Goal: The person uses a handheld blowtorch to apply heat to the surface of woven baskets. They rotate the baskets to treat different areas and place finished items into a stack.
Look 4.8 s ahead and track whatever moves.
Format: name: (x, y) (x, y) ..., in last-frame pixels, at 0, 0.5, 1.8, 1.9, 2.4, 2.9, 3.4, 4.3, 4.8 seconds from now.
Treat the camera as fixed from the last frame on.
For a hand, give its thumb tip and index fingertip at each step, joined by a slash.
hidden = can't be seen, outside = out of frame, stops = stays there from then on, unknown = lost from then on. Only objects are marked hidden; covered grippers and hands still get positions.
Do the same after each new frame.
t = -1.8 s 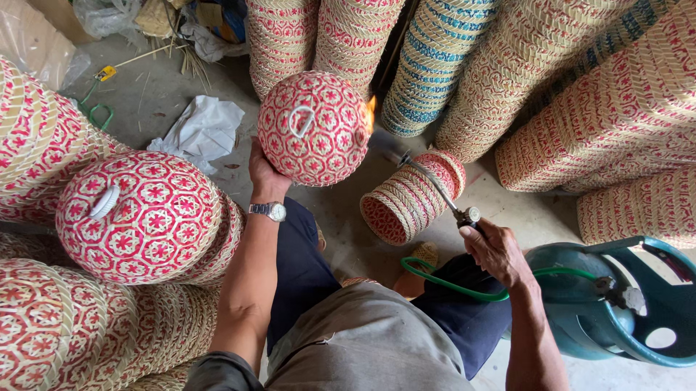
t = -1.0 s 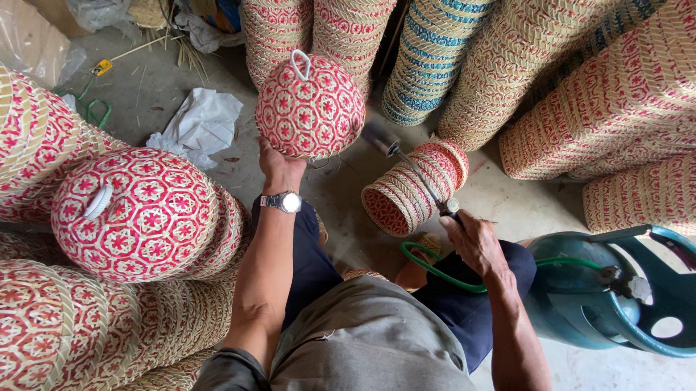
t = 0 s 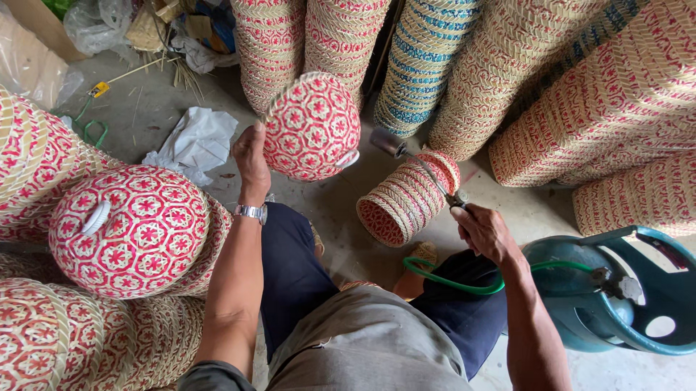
red-patterned woven dome basket lid: (311, 127) (325, 154) (309, 134) (308, 138) (315, 136) (295, 124) (311, 131) (327, 145) (360, 165)
gas blowtorch with green hose: (432, 175) (421, 168) (407, 204) (410, 199) (424, 182) (423, 178) (429, 155) (417, 154) (432, 136)
left hand: (257, 124)/(266, 142) (295, 144)/(294, 163) (270, 153)/(282, 144) (270, 153)/(281, 142) (276, 147)/(282, 156) (322, 169)/(319, 162) (324, 189)/(328, 184) (338, 203)/(341, 198) (386, 218)/(390, 201)
right hand: (456, 212)/(464, 234) (447, 200)/(459, 221) (437, 233)/(445, 239) (439, 229)/(448, 232) (451, 213)/(462, 235) (447, 212)/(455, 222) (449, 189)/(461, 202) (430, 195)/(440, 206) (404, 183)/(413, 192)

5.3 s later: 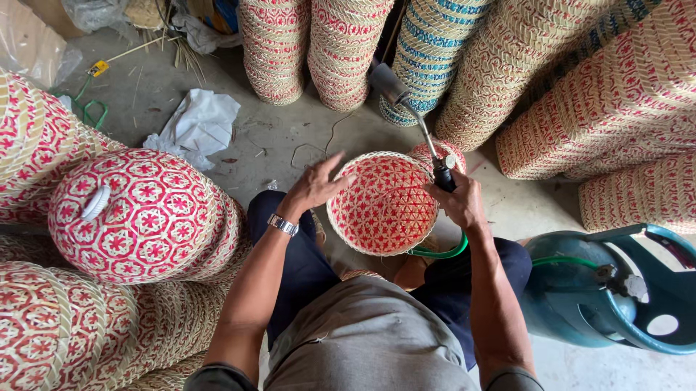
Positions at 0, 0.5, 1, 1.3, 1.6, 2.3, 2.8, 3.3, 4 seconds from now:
red-patterned woven dome basket lid: (383, 203) (360, 153) (337, 131) (317, 122) (315, 121) (299, 118) (331, 127) (317, 118) (337, 137)
gas blowtorch with green hose: (426, 136) (392, 172) (374, 176) (378, 174) (358, 182) (403, 169) (388, 172) (423, 175) (424, 163)
left hand: (350, 176)/(336, 155) (326, 182)/(328, 170) (316, 177)/(305, 159) (310, 175)/(290, 157) (307, 174)/(287, 156) (296, 169)/(280, 155) (310, 168)/(304, 159) (278, 143)/(279, 137) (300, 148)/(300, 138)
right hand: (427, 186)/(438, 189) (418, 210)/(424, 211) (393, 212)/(409, 218) (397, 209)/(413, 210) (383, 214)/(396, 214) (420, 210)/(435, 216) (407, 205)/(417, 209) (443, 212)/(451, 233) (439, 198)/(446, 219)

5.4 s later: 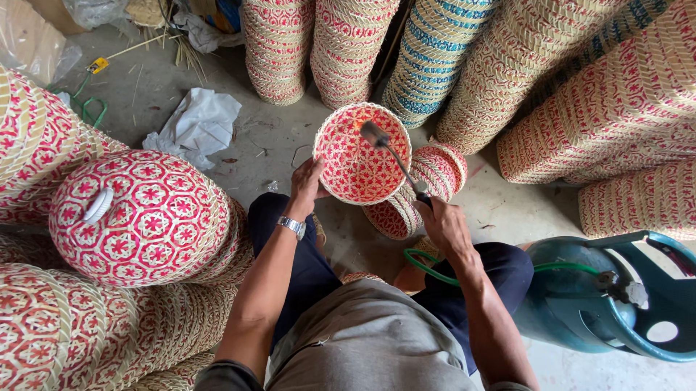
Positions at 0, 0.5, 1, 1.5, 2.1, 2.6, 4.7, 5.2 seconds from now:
red-patterned woven dome basket lid: (362, 153) (329, 156) (351, 158) (385, 167) (372, 155) (354, 150) (124, 212) (135, 221)
gas blowtorch with green hose: (405, 171) (434, 188) (455, 161) (453, 137) (421, 168) (443, 160) hidden hidden
left hand: (319, 160)/(322, 154) (288, 136)/(289, 135) (309, 160)/(311, 166) (349, 186)/(333, 176) (350, 206)/(352, 200) (337, 195)/(343, 189) (80, 304)/(58, 285) (144, 275)/(58, 309)
right hand: (416, 204)/(427, 208) (456, 220)/(462, 245) (456, 199)/(457, 218) (431, 179)/(438, 187) (448, 207)/(451, 217) (459, 201)/(463, 212) unknown

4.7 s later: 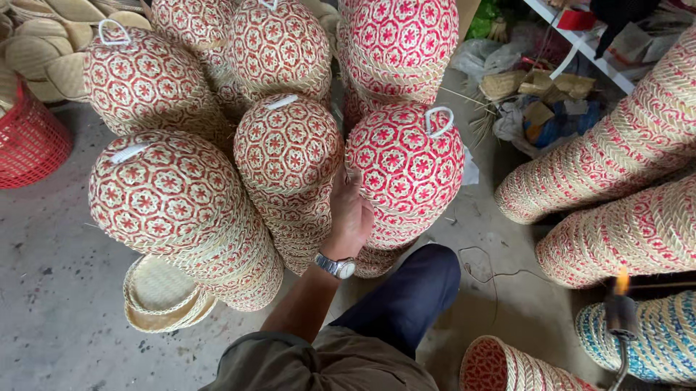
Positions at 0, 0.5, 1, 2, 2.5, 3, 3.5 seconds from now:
gas blowtorch with green hose: hidden hidden (623, 361) (605, 346) (620, 368) (642, 378) (649, 374)
left hand: (357, 173)/(356, 155) (389, 196)/(345, 164) (424, 165)/(415, 122) (430, 144)/(423, 108) (420, 164)/(407, 125) (427, 280)/(434, 258) (428, 222)/(427, 164)

